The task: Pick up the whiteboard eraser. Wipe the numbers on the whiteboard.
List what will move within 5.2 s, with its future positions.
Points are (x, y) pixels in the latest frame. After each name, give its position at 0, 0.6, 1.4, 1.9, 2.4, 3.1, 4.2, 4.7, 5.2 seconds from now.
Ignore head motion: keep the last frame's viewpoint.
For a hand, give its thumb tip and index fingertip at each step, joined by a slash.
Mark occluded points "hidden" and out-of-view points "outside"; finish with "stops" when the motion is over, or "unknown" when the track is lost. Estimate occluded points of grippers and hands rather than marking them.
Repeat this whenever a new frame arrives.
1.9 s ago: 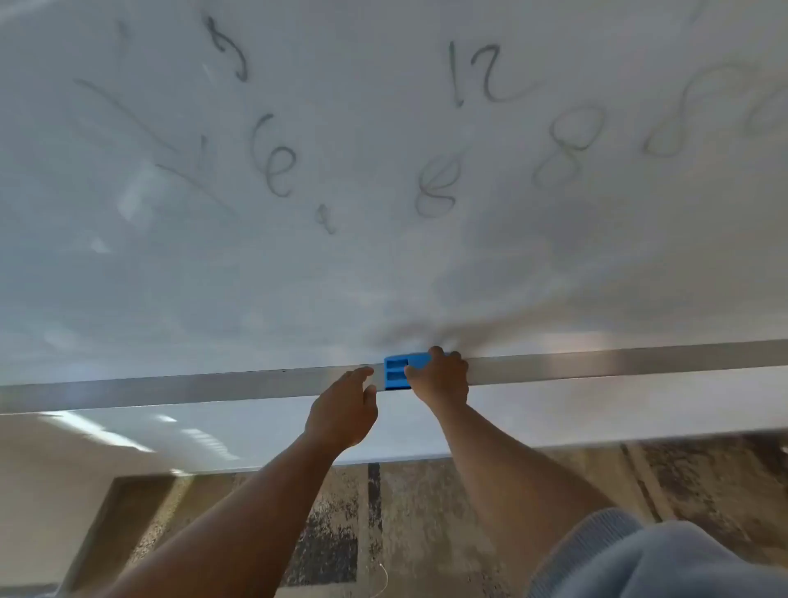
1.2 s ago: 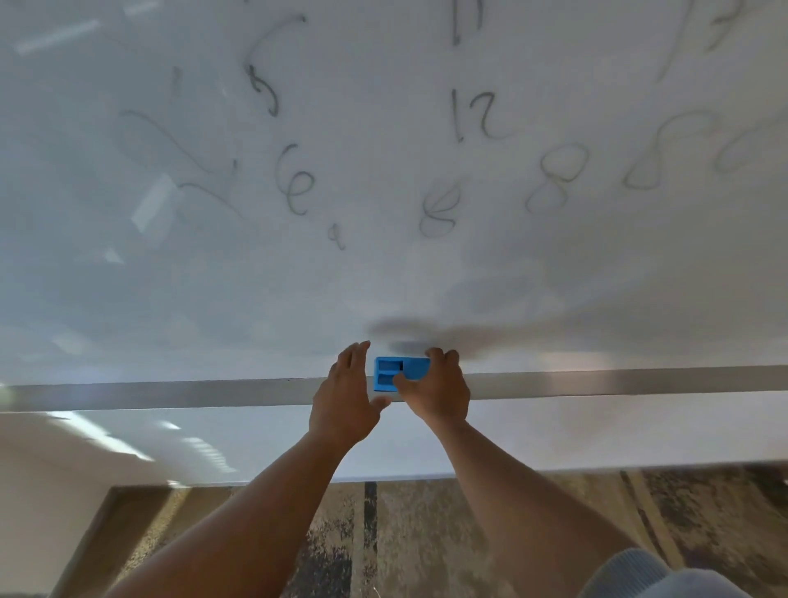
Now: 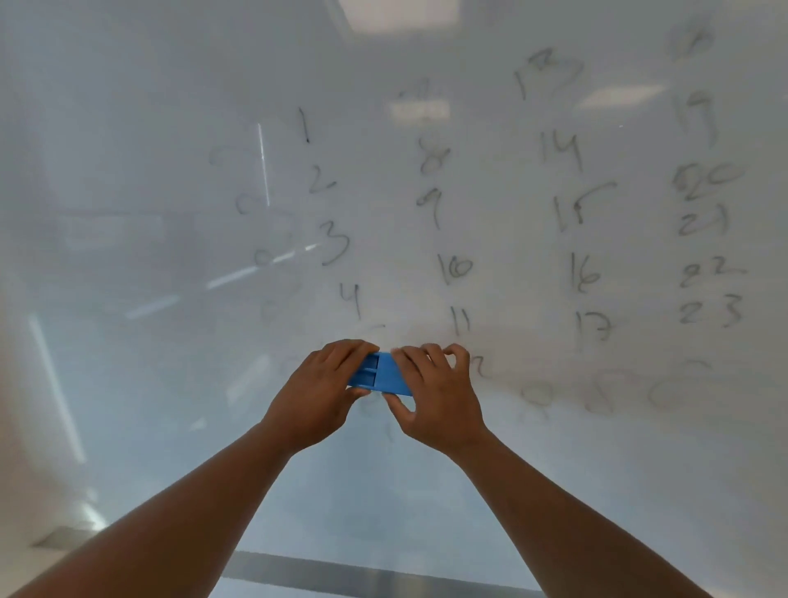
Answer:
blue whiteboard eraser: (387, 374) (284, 195) (244, 164) (215, 172) (211, 168) (254, 217) (261, 258) (257, 276) (251, 262)
left hand: (364, 389)/(369, 348) (226, 185)/(222, 156) (203, 192)/(188, 158) (216, 191)/(188, 161) (219, 195)/(190, 165) (204, 214)/(190, 180) (215, 243)/(199, 209) (221, 253)/(205, 221) (230, 266)/(214, 235)
right hand: (388, 392)/(399, 352) (276, 214)/(287, 178) (239, 183)/(254, 153) (210, 189)/(223, 161) (204, 185)/(219, 160) (244, 229)/(263, 206) (248, 269)/(269, 246) (248, 290)/(266, 268) (241, 277)/(259, 254)

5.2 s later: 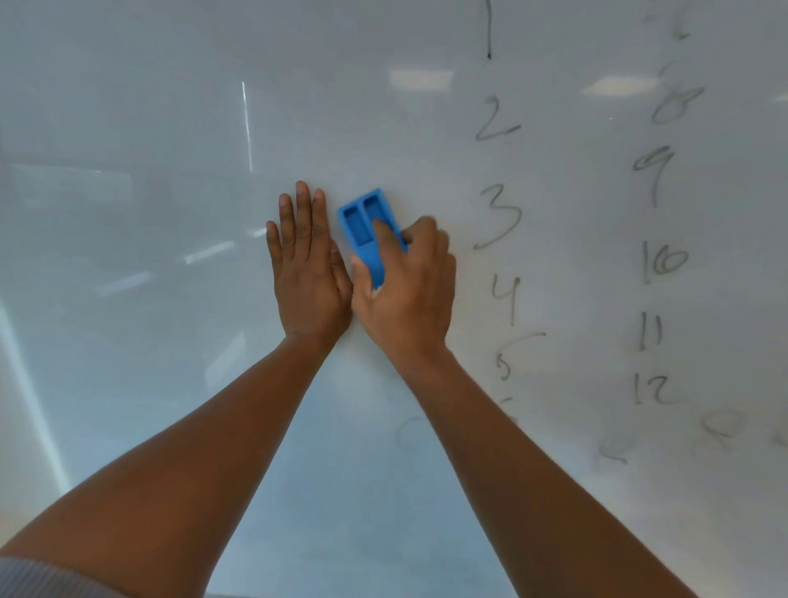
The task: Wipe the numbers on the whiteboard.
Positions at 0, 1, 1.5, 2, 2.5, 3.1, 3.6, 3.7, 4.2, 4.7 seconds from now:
blue whiteboard eraser: (374, 237) (438, 269) (442, 308) (399, 370) (368, 339) (404, 321) (454, 334) (445, 340) (446, 369) (469, 415)
left hand: (326, 241)/(307, 193) (331, 287)/(318, 241) (327, 293)/(318, 249) (326, 308)/(319, 265) (334, 340)/(321, 299) (332, 344)/(316, 304) (356, 339)/(338, 299) (363, 330)/(346, 288) (357, 342)/(347, 300) (347, 367)/(341, 327)
right hand: (359, 259)/(385, 225) (420, 289)/(445, 262) (427, 328)/(447, 300) (383, 387)/(406, 360) (360, 358)/(381, 326) (388, 338)/(410, 313) (436, 347)/(463, 324) (427, 355)/(450, 332) (427, 381)/(451, 359) (450, 423)/(475, 402)

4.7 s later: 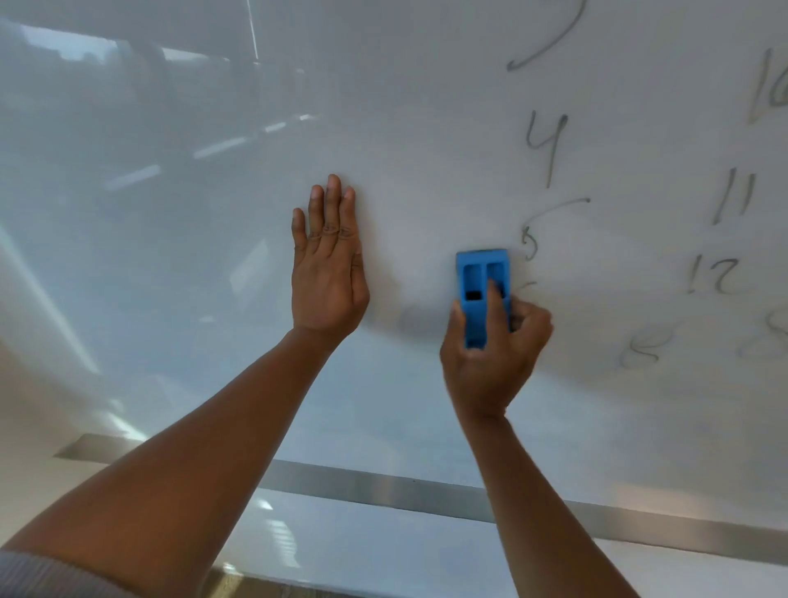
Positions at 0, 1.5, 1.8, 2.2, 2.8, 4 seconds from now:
blue whiteboard eraser: (484, 297) (404, 285) (429, 321) (425, 262) (408, 298) (495, 288)
left hand: (345, 240)/(337, 189) (350, 256)/(335, 206) (343, 261)/(335, 209) (359, 260)/(339, 209) (345, 265)/(333, 215) (357, 220)/(339, 173)
right hand: (460, 306)/(492, 284) (386, 299)/(415, 275) (418, 337)/(439, 309) (408, 279)/(435, 252) (389, 314)/(415, 289) (476, 297)/(505, 275)

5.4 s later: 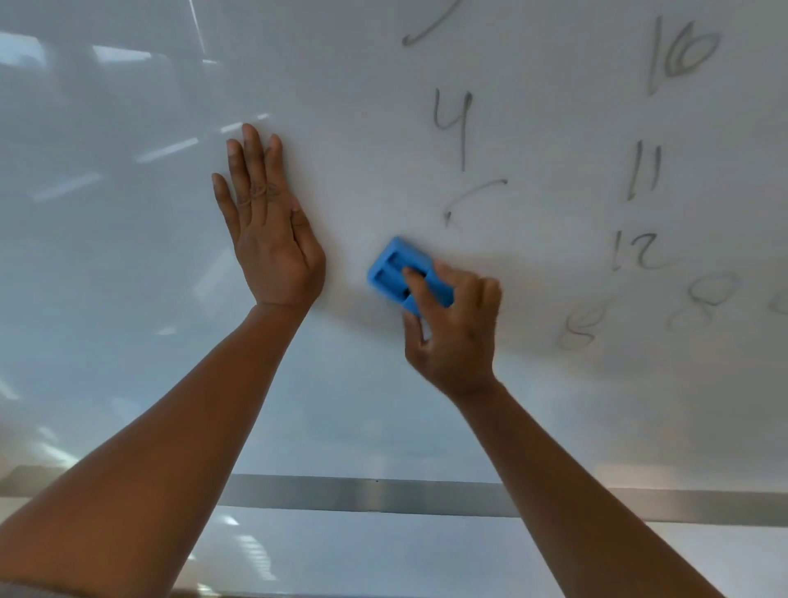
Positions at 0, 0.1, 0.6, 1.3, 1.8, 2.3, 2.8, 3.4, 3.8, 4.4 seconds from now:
blue whiteboard eraser: (412, 279) (421, 318) (443, 322) (446, 338) (432, 208) (397, 210) (406, 149) outside outside outside
left hand: (278, 196)/(257, 138) (279, 196)/(258, 139) (341, 213)/(323, 159) (344, 214)/(323, 162) (329, 117)/(302, 44) (299, 61)/outside (295, 64)/outside (302, 65)/outside outside outside
right hand: (411, 302)/(415, 269) (428, 335)/(423, 307) (444, 339)/(440, 312) (435, 352)/(449, 324) (417, 226)/(442, 188) (386, 231)/(406, 187) (386, 168)/(414, 134) (357, 24)/outside outside outside

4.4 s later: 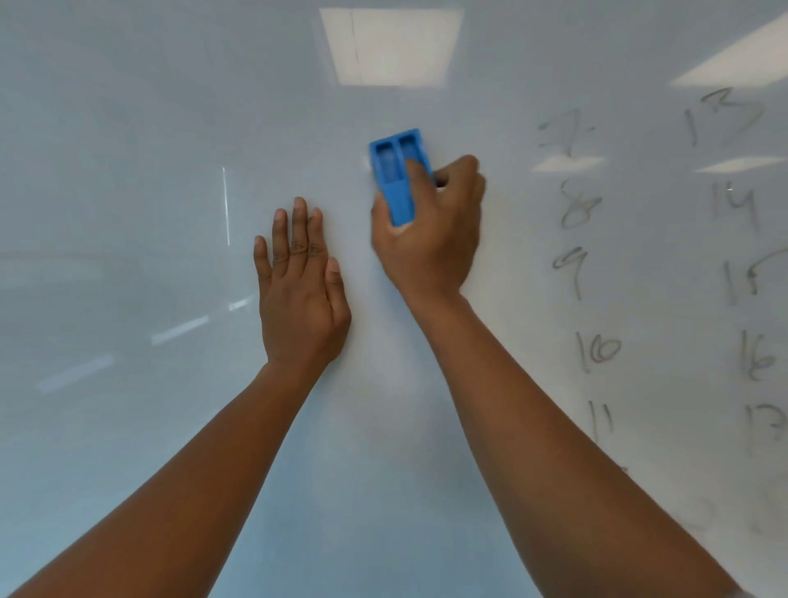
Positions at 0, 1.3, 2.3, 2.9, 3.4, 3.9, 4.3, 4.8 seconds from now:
blue whiteboard eraser: (403, 176) (391, 219) (537, 183) (584, 265) (559, 301) (589, 321) (649, 302) (670, 353)
left hand: (324, 259)/(304, 209) (332, 260)/(306, 211) (488, 194)/(471, 142) (486, 198)/(471, 144) (485, 202)/(469, 151) (504, 256)/(487, 207) (511, 300)/(490, 254) (509, 302)/(490, 257)
right hand: (387, 197)/(413, 170) (385, 246)/(399, 202) (524, 200)/(543, 170) (569, 278)/(593, 244) (544, 315)/(565, 279) (568, 334)/(597, 302) (619, 312)/(662, 284) (642, 361)/(685, 334)

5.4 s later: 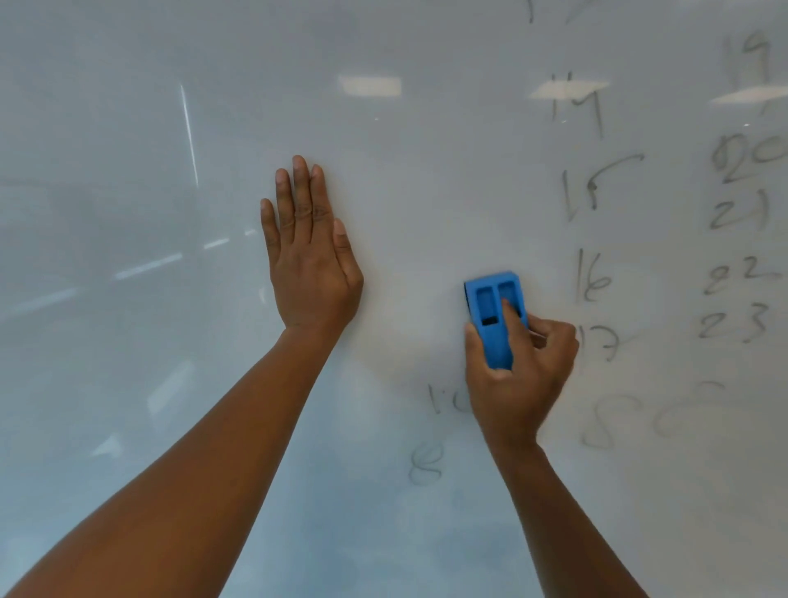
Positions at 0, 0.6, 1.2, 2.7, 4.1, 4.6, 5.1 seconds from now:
blue whiteboard eraser: (497, 319) (485, 329) (504, 374) (426, 437) (526, 446) (514, 449) (604, 381)
left hand: (324, 219)/(301, 169) (348, 271)/(327, 223) (345, 271)/(324, 225) (376, 335)/(357, 291) (463, 297)/(447, 249) (468, 298)/(449, 251) (485, 288)/(465, 240)
right hand: (469, 330)/(504, 303) (462, 333)/(492, 312) (485, 383)/(507, 358) (424, 458)/(422, 428) (504, 455)/(530, 433) (509, 470)/(520, 437) (584, 389)/(614, 367)

